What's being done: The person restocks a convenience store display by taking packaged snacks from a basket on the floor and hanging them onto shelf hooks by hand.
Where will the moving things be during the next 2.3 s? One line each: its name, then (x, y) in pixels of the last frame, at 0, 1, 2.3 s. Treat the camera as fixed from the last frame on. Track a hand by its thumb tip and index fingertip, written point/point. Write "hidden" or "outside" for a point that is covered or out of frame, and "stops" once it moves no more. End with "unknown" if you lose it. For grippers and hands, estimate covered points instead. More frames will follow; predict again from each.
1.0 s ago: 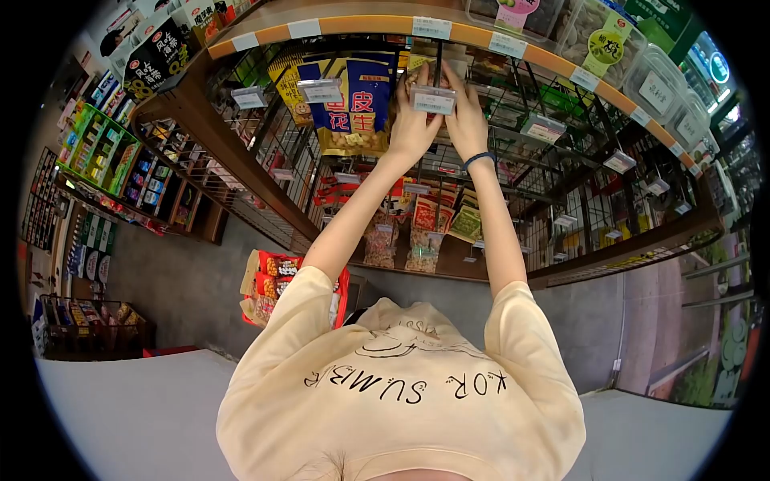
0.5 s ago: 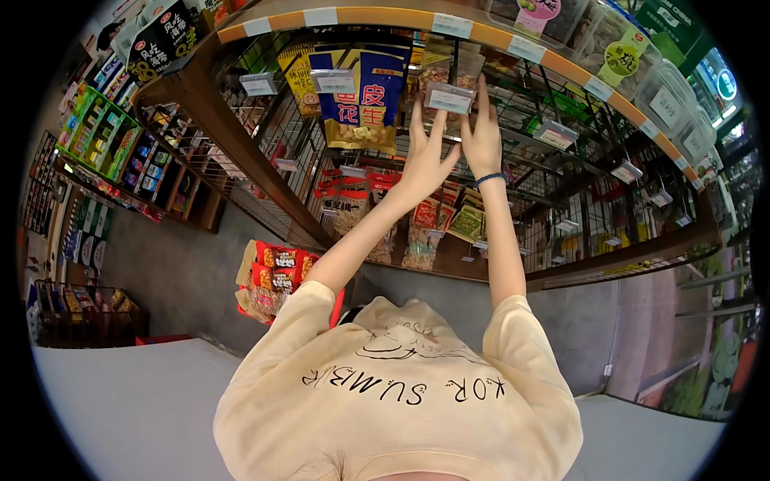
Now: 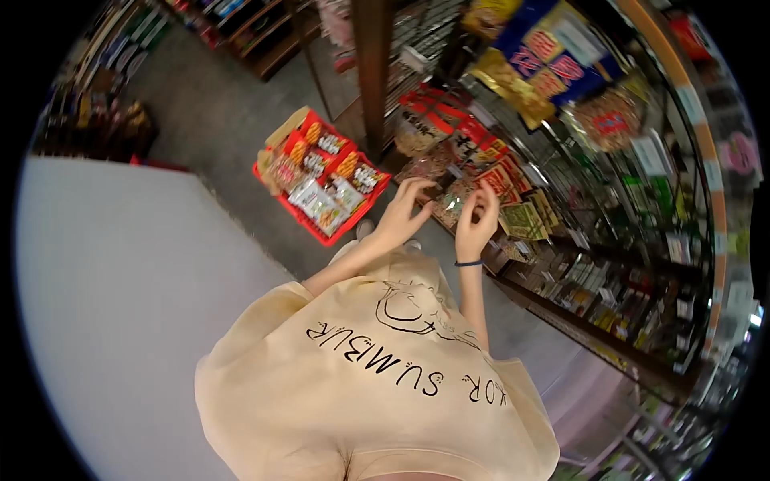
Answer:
left hand: (431, 208)/(432, 185) (293, 193)/(284, 190) (264, 162)/(261, 163)
right hand: (472, 197)/(481, 181) (322, 197)/(323, 196) (290, 179)/(303, 170)

